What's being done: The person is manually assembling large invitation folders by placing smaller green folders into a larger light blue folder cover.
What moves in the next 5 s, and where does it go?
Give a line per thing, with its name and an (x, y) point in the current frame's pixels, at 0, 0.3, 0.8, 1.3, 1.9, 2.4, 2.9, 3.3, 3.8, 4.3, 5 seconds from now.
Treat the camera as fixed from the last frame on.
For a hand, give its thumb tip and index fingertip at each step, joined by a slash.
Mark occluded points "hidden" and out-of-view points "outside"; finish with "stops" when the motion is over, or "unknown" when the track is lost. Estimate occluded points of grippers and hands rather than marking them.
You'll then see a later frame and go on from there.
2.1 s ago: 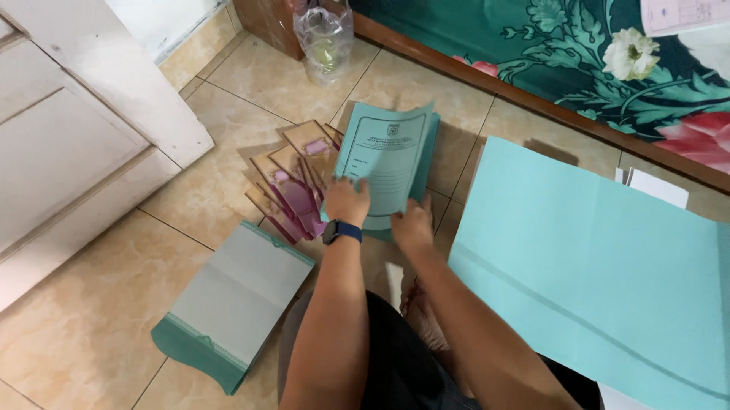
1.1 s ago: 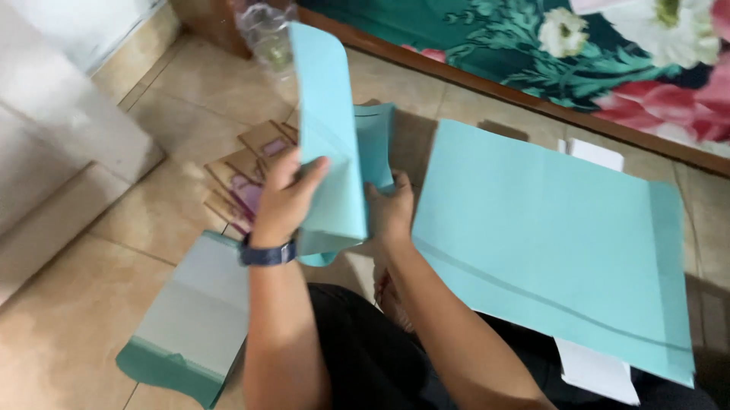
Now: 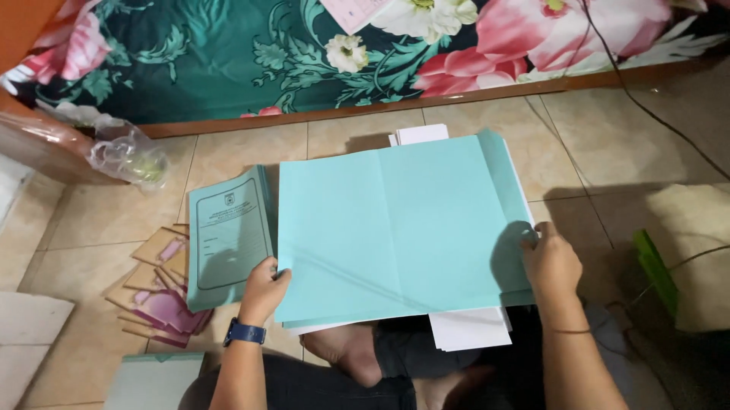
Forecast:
left hand: (286, 271)/(285, 276) (289, 270)/(283, 269) (402, 244)/(385, 219) (392, 255)/(382, 231) (391, 249)/(382, 224) (393, 252)/(383, 229) (405, 224)/(394, 202) (394, 189)/(378, 165) (331, 283)/(316, 256) (197, 292)/(191, 293) (195, 284)/(190, 292)
right hand: (525, 244)/(538, 233) (512, 257)/(514, 228) (484, 259)/(494, 226) (441, 174)/(465, 151) (461, 231)/(480, 205) (442, 167)/(463, 143) (467, 244)/(494, 215) (466, 248)/(493, 216) (462, 249)/(487, 216) (255, 303)/(264, 271) (244, 292)/(271, 268)

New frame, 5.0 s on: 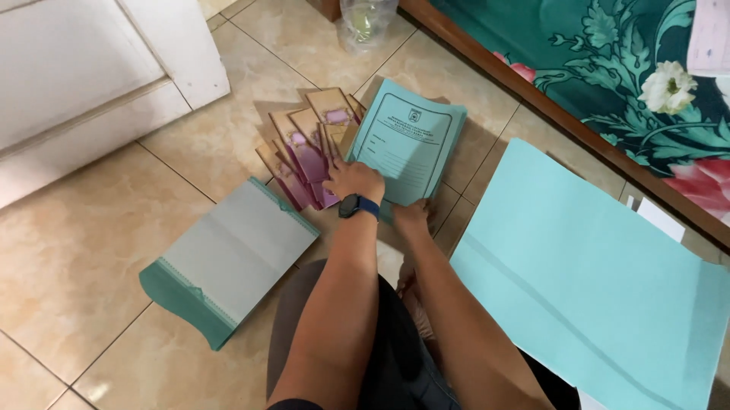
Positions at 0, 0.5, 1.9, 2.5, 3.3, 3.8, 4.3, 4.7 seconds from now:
light teal printed folder: (403, 148) (398, 147) (597, 261) (609, 288) (600, 290) (586, 281) (612, 291) (603, 290)
left hand: (370, 168)/(354, 169) (419, 167)/(396, 169) (562, 250)/(554, 245) (513, 249)/(499, 237) (621, 335)/(609, 289) (628, 336)/(618, 298) (623, 335)/(619, 299) (639, 248)/(641, 221)
right hand: (394, 207)/(421, 203) (399, 211)/(406, 208) outside outside (678, 403)/(702, 379) (688, 264)/(719, 259) (686, 345)/(711, 332) (694, 354)/(720, 339)

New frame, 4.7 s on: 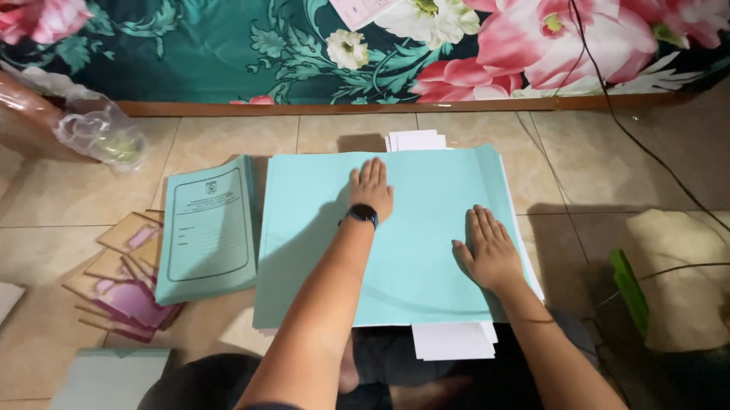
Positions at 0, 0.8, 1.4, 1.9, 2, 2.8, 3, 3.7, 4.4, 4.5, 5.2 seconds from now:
light teal printed folder: (386, 237) (374, 245) (344, 258) (344, 258) (344, 258) (344, 258) (344, 258) (344, 258) (344, 258) (344, 258) hidden
light teal printed folder: (209, 231) (209, 231) (209, 231) (205, 240) (206, 242) (120, 273) (184, 213) (411, 234) (404, 230) (407, 233) (374, 249)
left hand: (390, 186)/(382, 165) (300, 292)/(286, 262) (149, 293)/(123, 294) (164, 286)/(141, 286) (147, 288)/(134, 288) (30, 300)/(20, 295) (82, 321)/(76, 308) (407, 265)/(404, 269) (397, 245)/(391, 243) (397, 251)/(393, 244) (267, 272)/(247, 253)
right hand: (454, 241)/(472, 213) (458, 261)/(458, 238) (167, 319)/(195, 287) (212, 291)/(244, 274) (214, 292)/(244, 276) (141, 282)/(172, 274) (241, 245)/(260, 217) (457, 254)/(440, 233) (414, 272)/(427, 229) (427, 267)/(441, 226) (487, 265)/(491, 254)

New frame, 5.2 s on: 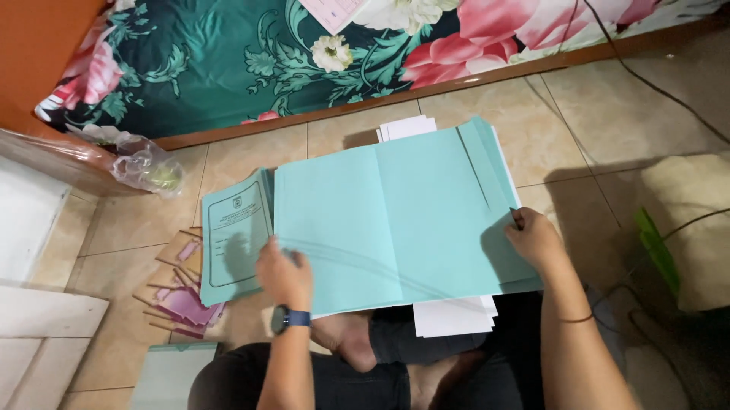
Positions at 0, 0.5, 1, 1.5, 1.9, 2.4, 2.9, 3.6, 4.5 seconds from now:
left hand: (295, 253)/(276, 237) (398, 237)/(383, 215) (392, 235)/(379, 213) (388, 236)/(377, 214) (385, 232)/(376, 211) (390, 233)/(379, 212) (380, 240)/(369, 217) (203, 263)/(201, 259) (203, 280)/(198, 286)
right hand: (505, 230)/(511, 220) (498, 226)/(507, 216) (504, 229)/(511, 201) (469, 226)/(485, 199) (450, 148)/(463, 128) (476, 264)/(496, 237) (439, 160)/(460, 136) (379, 236)/(387, 208) (275, 272)/(270, 254)

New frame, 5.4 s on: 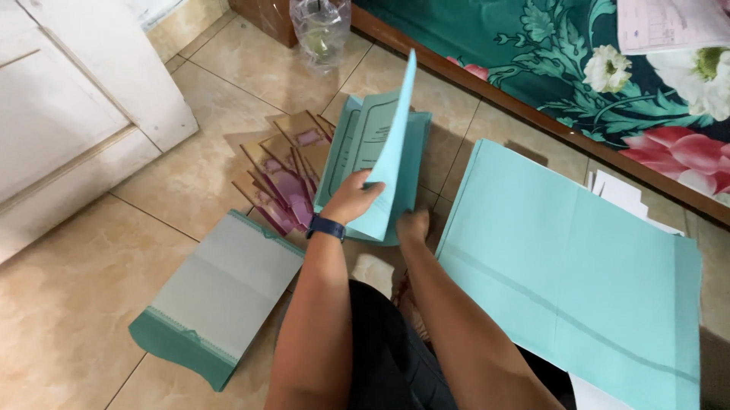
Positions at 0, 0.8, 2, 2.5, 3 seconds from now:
light teal printed folder: (386, 165) (632, 272) (619, 280) (594, 278) (587, 274)
left hand: (386, 182)/(375, 171) (519, 251)/(510, 244) (524, 255)/(491, 230) (627, 290)/(634, 252) (633, 300)/(620, 264)
right hand: (408, 211)/(417, 213) outside outside outside (682, 323)/(719, 308)

